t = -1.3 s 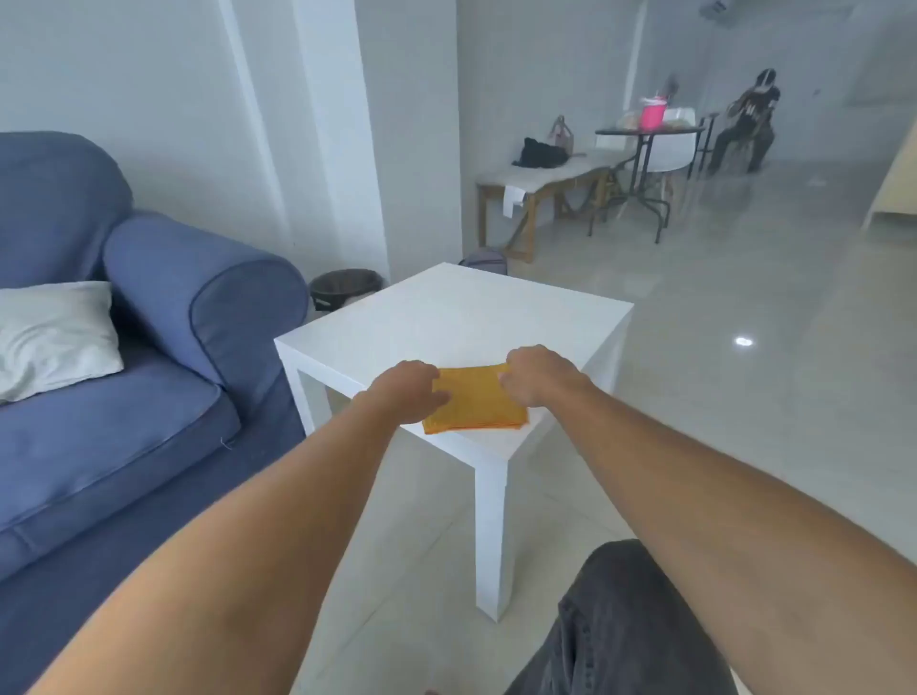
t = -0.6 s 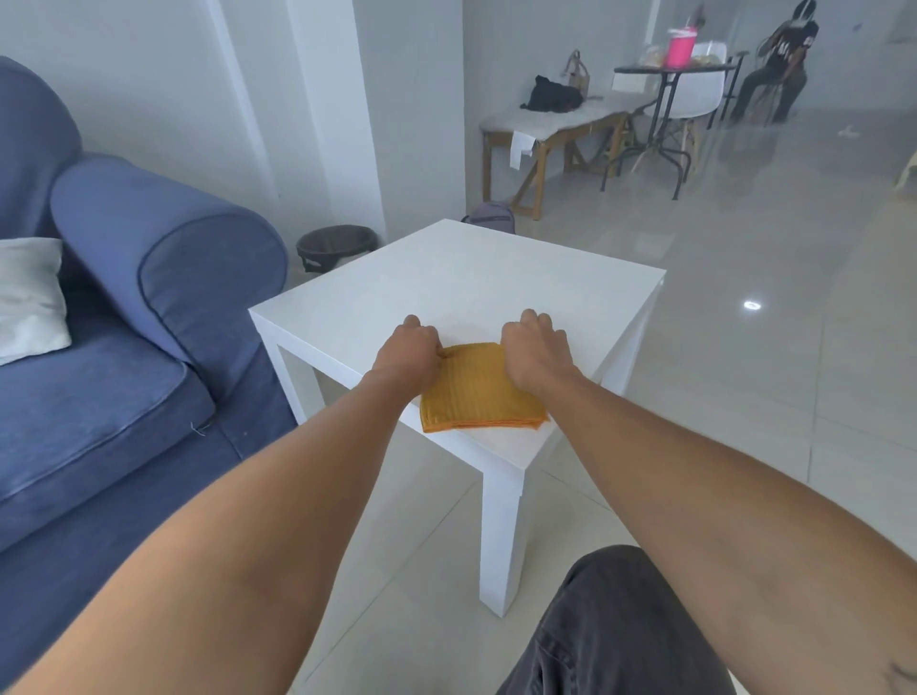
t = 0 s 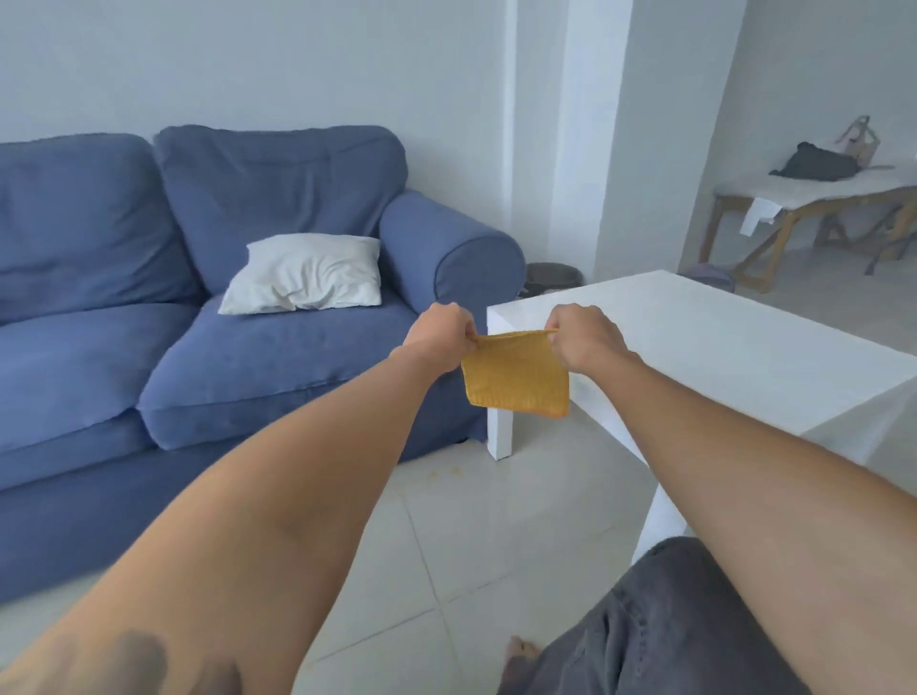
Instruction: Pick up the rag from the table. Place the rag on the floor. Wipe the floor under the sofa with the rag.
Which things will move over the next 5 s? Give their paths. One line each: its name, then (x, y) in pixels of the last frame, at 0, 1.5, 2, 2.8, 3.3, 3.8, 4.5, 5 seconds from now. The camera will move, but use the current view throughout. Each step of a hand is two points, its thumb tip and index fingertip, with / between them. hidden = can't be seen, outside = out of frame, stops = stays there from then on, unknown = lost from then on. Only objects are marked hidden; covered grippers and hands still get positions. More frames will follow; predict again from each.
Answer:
folded yellow rag: (516, 373) (180, 576) (189, 562) (148, 640) (225, 552) (207, 638) (317, 560) (226, 582)
left hand: (466, 342)/(469, 343) (130, 640)/(135, 596) (220, 550)/(215, 531) (187, 633)/(180, 607) (258, 541)/(253, 525) (242, 636)/(235, 609) (348, 564)/(346, 540) (252, 572)/(237, 559)
right hand: (564, 337)/(552, 332) (222, 594)/(228, 566) (251, 612)/(259, 579) (292, 602)/(298, 575) (289, 597)/(297, 570) (353, 582)/(363, 553) (367, 564)/(374, 541) (405, 562)/(412, 535)

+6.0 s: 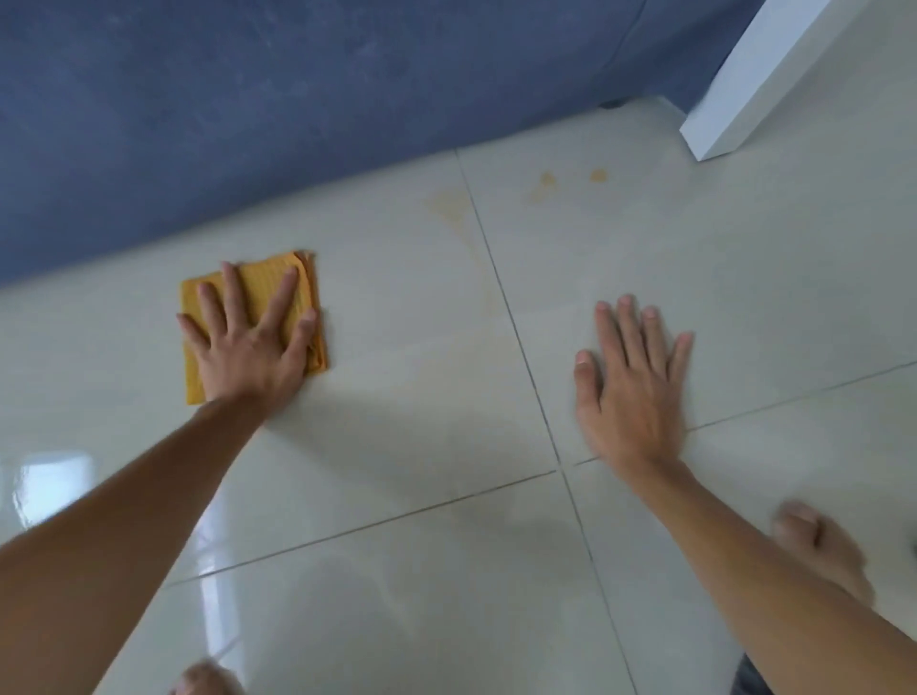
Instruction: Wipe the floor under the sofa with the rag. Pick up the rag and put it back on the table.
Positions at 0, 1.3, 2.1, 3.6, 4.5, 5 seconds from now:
folded yellow rag: (252, 325) (514, 187) (487, 185) (9, 493) (457, 422) (466, 425)
left hand: (307, 315)/(285, 271) (572, 188)/(555, 149) (547, 167)/(515, 135) (70, 460)/(39, 417) (525, 433)/(507, 371) (414, 377)/(421, 341)
right hand: (590, 356)/(612, 310) (650, 352)/(670, 309) (698, 331)/(705, 295) (397, 411)/(408, 370) (580, 382)/(586, 339) (486, 373)/(490, 326)

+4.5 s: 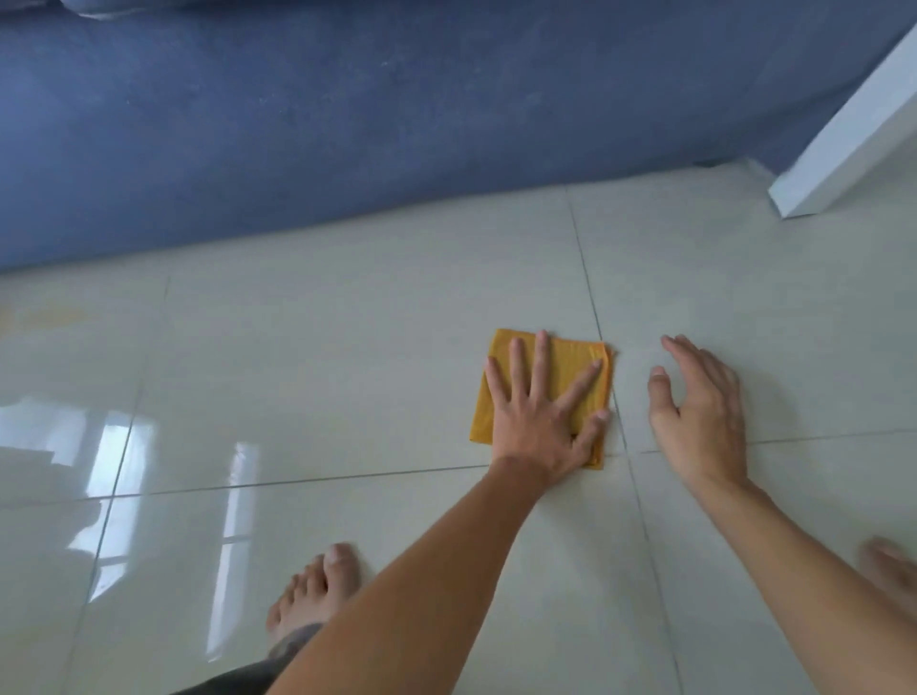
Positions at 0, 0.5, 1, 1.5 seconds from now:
folded yellow rag: (543, 397) (549, 403) (554, 411) (916, 340)
left hand: (604, 413)/(594, 362) (513, 353)/(521, 328) (501, 349)/(527, 349) (778, 171)/(830, 169)
right hand: (661, 377)/(670, 342) (576, 359)/(584, 323) (601, 367)/(595, 356) outside

